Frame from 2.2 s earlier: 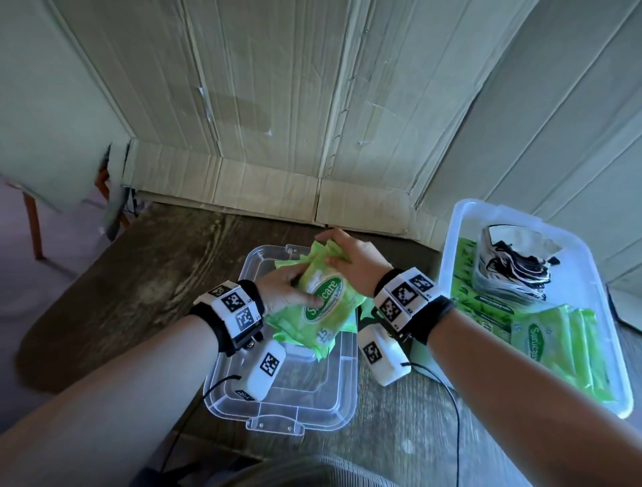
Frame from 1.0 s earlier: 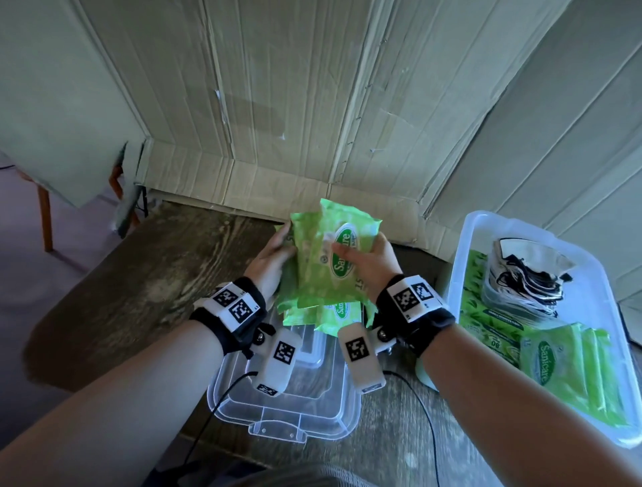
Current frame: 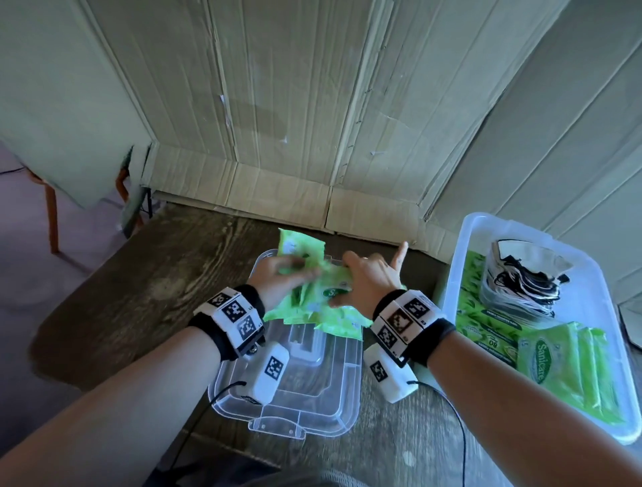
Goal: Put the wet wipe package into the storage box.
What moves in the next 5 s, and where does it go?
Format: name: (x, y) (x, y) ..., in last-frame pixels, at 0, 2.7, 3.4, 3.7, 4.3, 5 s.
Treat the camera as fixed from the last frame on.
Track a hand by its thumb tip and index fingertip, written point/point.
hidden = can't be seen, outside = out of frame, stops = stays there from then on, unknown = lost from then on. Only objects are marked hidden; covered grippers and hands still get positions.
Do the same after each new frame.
green wet wipe packs: (323, 288) (515, 333) (515, 336) (521, 339) stops
green wet wipe packs: (336, 321) (336, 321) (336, 321) (336, 321) (336, 321) (326, 303)
left hand: (326, 266)/(315, 261) (529, 338)/(504, 314) (523, 332)/(509, 328) (530, 331)/(522, 304) (351, 258)/(358, 248) (309, 292)/(300, 289)
right hand: (325, 297)/(346, 265) (563, 336)/(589, 307) (544, 348)/(556, 318) (546, 347)/(572, 322) (446, 271)/(454, 237) (318, 322)/(343, 270)

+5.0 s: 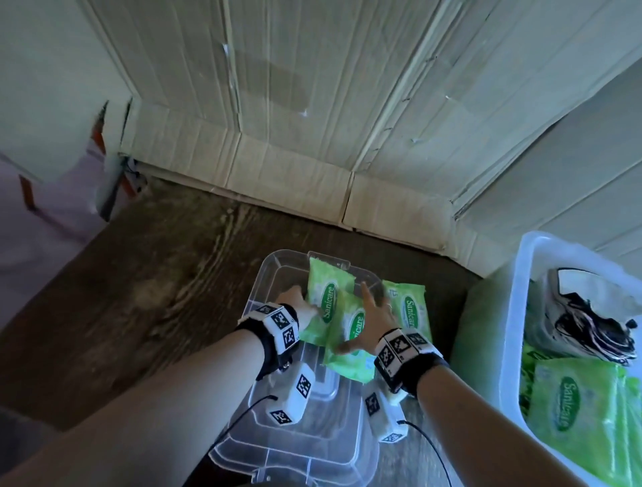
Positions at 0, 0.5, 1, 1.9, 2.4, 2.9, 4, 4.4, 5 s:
green wet wipe packs: (341, 319) (329, 296) (314, 294) (317, 318) (312, 338) (320, 324) (392, 300) (554, 378) (580, 392)
green wet wipe pack: (407, 309) (407, 309) (401, 309) (320, 310) (315, 339) (319, 330) (389, 305) (551, 381) (575, 390)
left hand: (323, 309)/(312, 303) (316, 277)/(323, 285) (307, 295)/(304, 248) (307, 339)/(314, 318) (302, 364)/(323, 322) (305, 336)/(319, 281) unknown
right hand: (334, 349)/(364, 283) (335, 284)/(351, 274) (390, 318)/(432, 304) (320, 339)/(322, 257) (343, 344)/(342, 270) (331, 346)/(336, 305) (390, 321)/(437, 253) (548, 394)/(628, 363) (542, 408)/(557, 370)

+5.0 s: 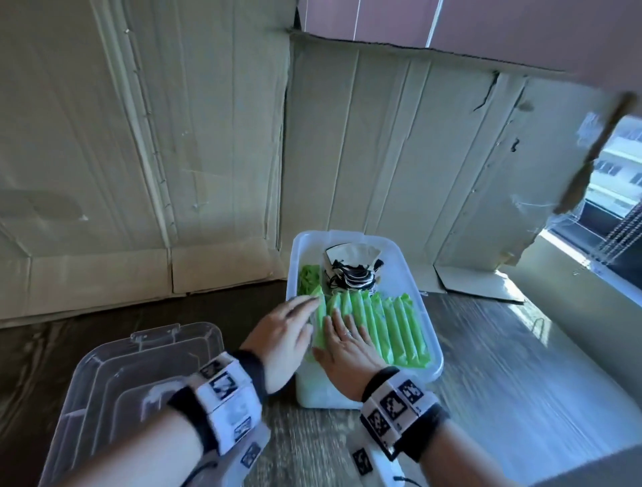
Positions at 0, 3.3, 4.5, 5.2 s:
clear plastic lid: (135, 402) (182, 268) (334, 289) (336, 290)
translucent storage box: (359, 316) (359, 316) (336, 316) (339, 317)
left hand: (304, 327)/(314, 308) (157, 322)/(163, 327) (300, 326)/(278, 326) (298, 324)/(278, 323)
right hand: (316, 341)/(327, 312) (195, 224)/(195, 228) (368, 435)/(349, 325) (366, 367)/(345, 336)

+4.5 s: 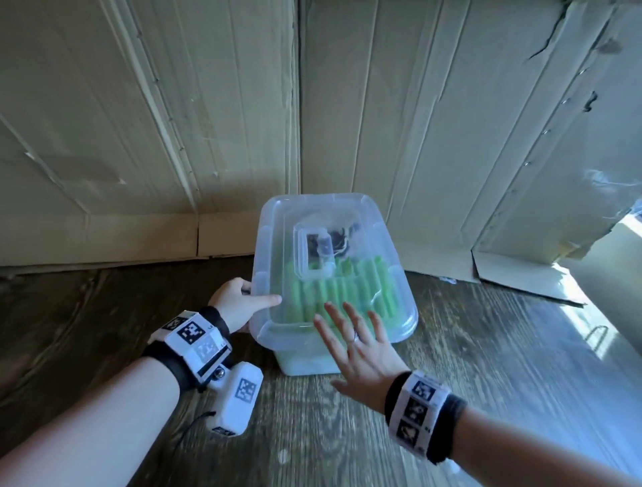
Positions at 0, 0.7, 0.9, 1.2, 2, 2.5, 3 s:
clear plastic lid: (329, 263) (330, 265) (330, 265) (328, 262) (282, 264) (282, 269) (295, 262)
translucent storage box: (329, 291) (333, 296) (333, 297) (329, 292) (284, 286) (282, 289) (295, 285)
left hand: (282, 295)/(262, 293) (280, 293)/(263, 290) (280, 291)/(263, 291) (254, 244)/(251, 255) (220, 271)/(219, 288) (210, 284)/(205, 298) (216, 272)/(209, 277)
right hand: (333, 412)/(330, 301) (337, 345)/(323, 310) (328, 348)/(320, 308) (382, 316)/(411, 330) (364, 266)/(373, 276) (360, 285)/(378, 248) (374, 267)/(378, 238)

